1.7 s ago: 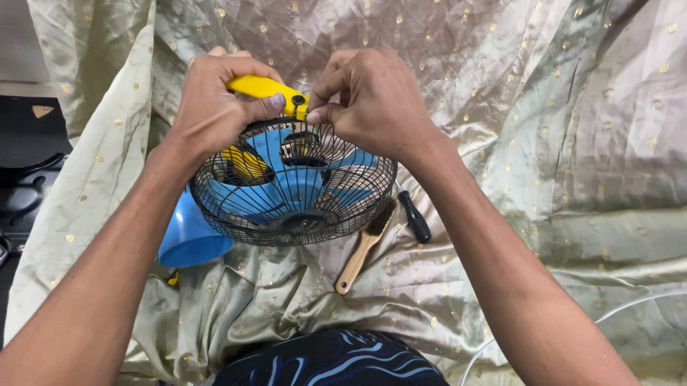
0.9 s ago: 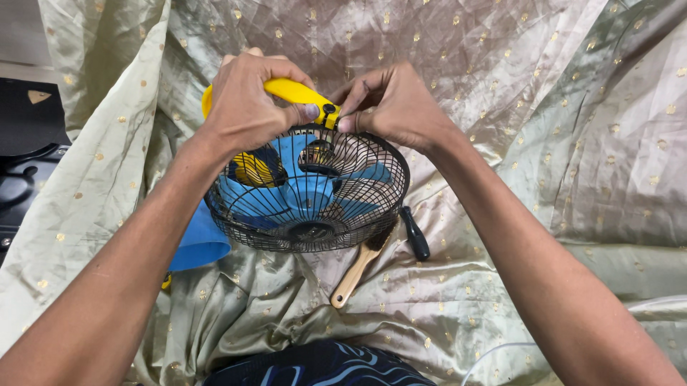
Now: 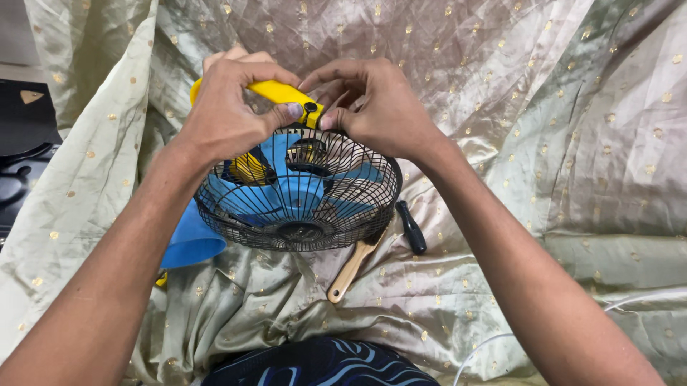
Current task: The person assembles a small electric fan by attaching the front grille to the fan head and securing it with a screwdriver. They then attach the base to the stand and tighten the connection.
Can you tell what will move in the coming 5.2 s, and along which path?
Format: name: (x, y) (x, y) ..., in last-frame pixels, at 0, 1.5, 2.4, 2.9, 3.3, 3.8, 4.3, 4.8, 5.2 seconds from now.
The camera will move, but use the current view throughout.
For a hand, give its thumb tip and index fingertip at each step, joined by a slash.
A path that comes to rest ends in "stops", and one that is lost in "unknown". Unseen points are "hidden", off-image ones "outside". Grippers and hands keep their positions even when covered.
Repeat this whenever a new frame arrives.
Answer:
small fan with black grille, blue blades and yellow handle: (297, 178) (292, 174) (292, 177) (296, 182) (290, 170) (290, 178) (295, 179) (289, 183) (285, 185)
left hand: (296, 117)/(296, 93) (280, 114)/(280, 92) (284, 114)/(258, 67) (284, 107)/(230, 61) (250, 85)/(174, 69) (235, 103)/(165, 97) (232, 110)/(177, 106) (227, 125)/(199, 116) (238, 124)/(226, 106)
right hand: (338, 115)/(306, 89) (308, 126)/(321, 115) (321, 126)/(330, 120) (320, 113)/(316, 92) (298, 82)/(299, 66) (262, 98)/(268, 72) (267, 100)/(266, 82) (257, 110)/(267, 94) (262, 108)/(284, 87)

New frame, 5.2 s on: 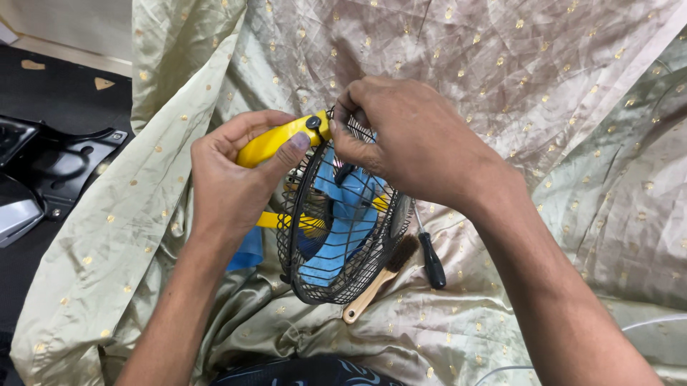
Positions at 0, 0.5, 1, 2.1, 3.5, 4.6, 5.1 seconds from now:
small fan with black grille, blue blades and yellow handle: (335, 206) (343, 206) (344, 204) (348, 198) (365, 205) (363, 205) (366, 193)
left hand: (304, 142)/(293, 123) (326, 145)/(310, 124) (323, 146)/(306, 122) (323, 146)/(315, 121) (365, 152)/(334, 102) (366, 140)/(341, 113) (357, 137)/(354, 104)
right hand: (334, 133)/(353, 116) (352, 134)/(361, 124) (334, 135)/(342, 119) (364, 127)/(390, 76) (384, 139)/(367, 118) (369, 140)/(360, 109) (428, 258)/(451, 243)

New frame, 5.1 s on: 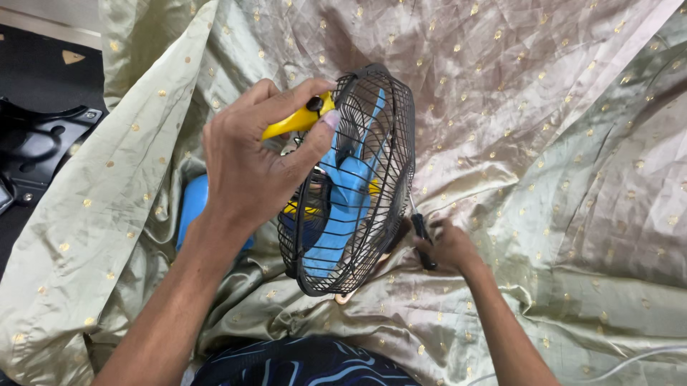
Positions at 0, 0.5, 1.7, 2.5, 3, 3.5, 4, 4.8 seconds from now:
small fan with black grille, blue blades and yellow handle: (341, 182) (342, 182) (331, 194) (339, 193) (339, 196) (343, 192) (348, 202) (352, 221)
black-handled screwdriver: (420, 227) (433, 209) (448, 136) (453, 165) (475, 124) (483, 117) (498, 135) (528, 154)
left hand: (329, 121)/(325, 83) (323, 116)/(317, 80) (309, 123)/(302, 88) (327, 128)/(319, 89) (330, 134)/(327, 96) (334, 132)/(331, 93) (350, 144)/(352, 113) (385, 167)/(379, 135)
right hand: (412, 240)/(435, 224) (458, 214)/(443, 234) (492, 163)/(477, 126) (486, 196)/(484, 168) (503, 149)/(500, 118) (508, 140)/(508, 105) (519, 161)/(514, 135) (547, 187)/(539, 148)

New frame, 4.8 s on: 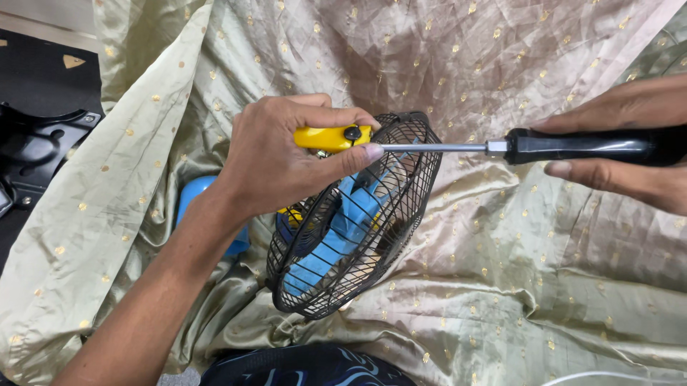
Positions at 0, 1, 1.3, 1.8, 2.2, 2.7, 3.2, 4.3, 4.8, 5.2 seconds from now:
small fan with black grille, blue blades and yellow handle: (346, 212) (362, 212) (368, 205) (366, 209) (369, 204) (365, 213) (363, 214) (363, 208) (365, 215) (366, 214)
black-handled screwdriver: (528, 146) (525, 195) (503, 196) (515, 198) (504, 201) (500, 203) (499, 207) (500, 222) (498, 215) (517, 200)
left hand: (376, 158)/(370, 128) (389, 178)/(393, 144) (390, 158)/(397, 126) (390, 173)/(398, 133) (396, 162)/(399, 129) (392, 184)/(389, 148) (395, 181)/(393, 143) (396, 172)/(393, 137) (401, 179)/(393, 146) (397, 179)/(394, 146)
right hand: (546, 177)/(538, 138) (555, 228)/(556, 185) (531, 224)/(526, 208) (539, 229)/(546, 191) (536, 234)/(537, 222) (537, 244)/(528, 205) (522, 227)/(522, 209) (523, 234)/(529, 274) (524, 258)/(526, 226) (534, 235)/(531, 187)

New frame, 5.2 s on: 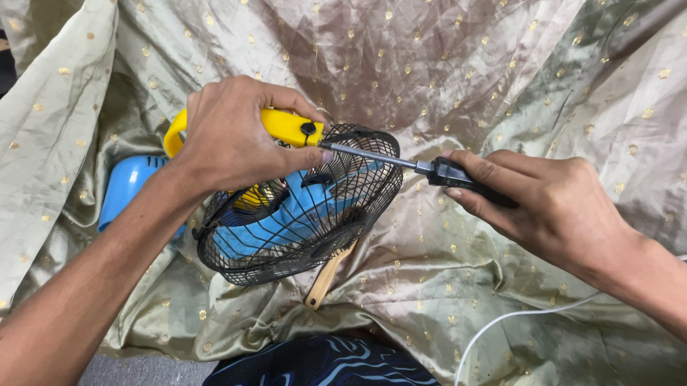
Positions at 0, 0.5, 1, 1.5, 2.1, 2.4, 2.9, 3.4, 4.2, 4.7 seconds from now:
black-handled screwdriver: (440, 170) (438, 199) (439, 181) (433, 216) (451, 191) (440, 195) (443, 191) (439, 194) (435, 188) (438, 209)
left hand: (320, 160)/(316, 126) (317, 175)/(315, 136) (313, 170)/(314, 140) (310, 170)/(318, 139) (337, 174)/(324, 133) (319, 183)/(305, 151) (322, 177)/(305, 145) (315, 177)/(306, 144) (324, 169)/(311, 138) (322, 175)/(312, 143)
right hand: (459, 203)/(451, 156) (472, 187)/(454, 229) (472, 211)/(465, 173) (471, 217)/(466, 252) (473, 213)/(472, 176) (477, 217)/(462, 176) (474, 213)/(468, 170) (463, 206)/(455, 184) (469, 216)/(458, 171) (486, 204)/(472, 238)

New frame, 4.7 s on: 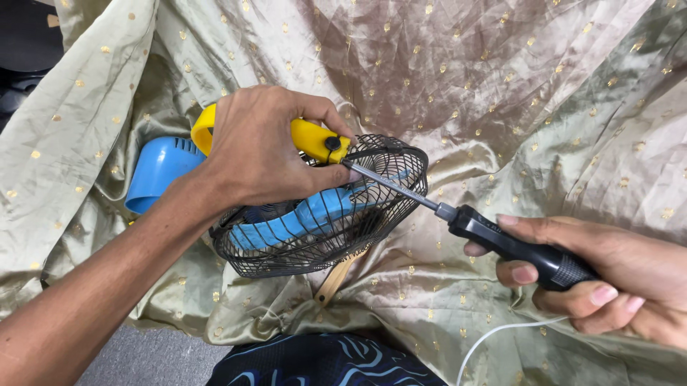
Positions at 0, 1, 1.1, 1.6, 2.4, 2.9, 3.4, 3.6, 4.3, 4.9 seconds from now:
black-handled screwdriver: (466, 222) (466, 222) (465, 225) (484, 184) (472, 204) (465, 208) (492, 188) (480, 192) (465, 195) (464, 196)
left hand: (348, 176)/(341, 141) (354, 172)/(347, 141) (348, 176)/(346, 140) (346, 169)/(345, 131) (341, 165)/(344, 134) (342, 163)/(348, 132) (360, 172)/(345, 139) (362, 168)/(347, 143) (349, 159)/(344, 137) (347, 159)/(344, 135)
right hand: (520, 222)/(500, 256) (503, 236)/(484, 247) (516, 234)/(489, 251) (520, 215)/(523, 171) (501, 248)/(516, 201) (503, 236)/(497, 234) (521, 216)/(514, 204) (506, 219)/(507, 192) (492, 223)/(491, 197) (487, 222)/(488, 194)

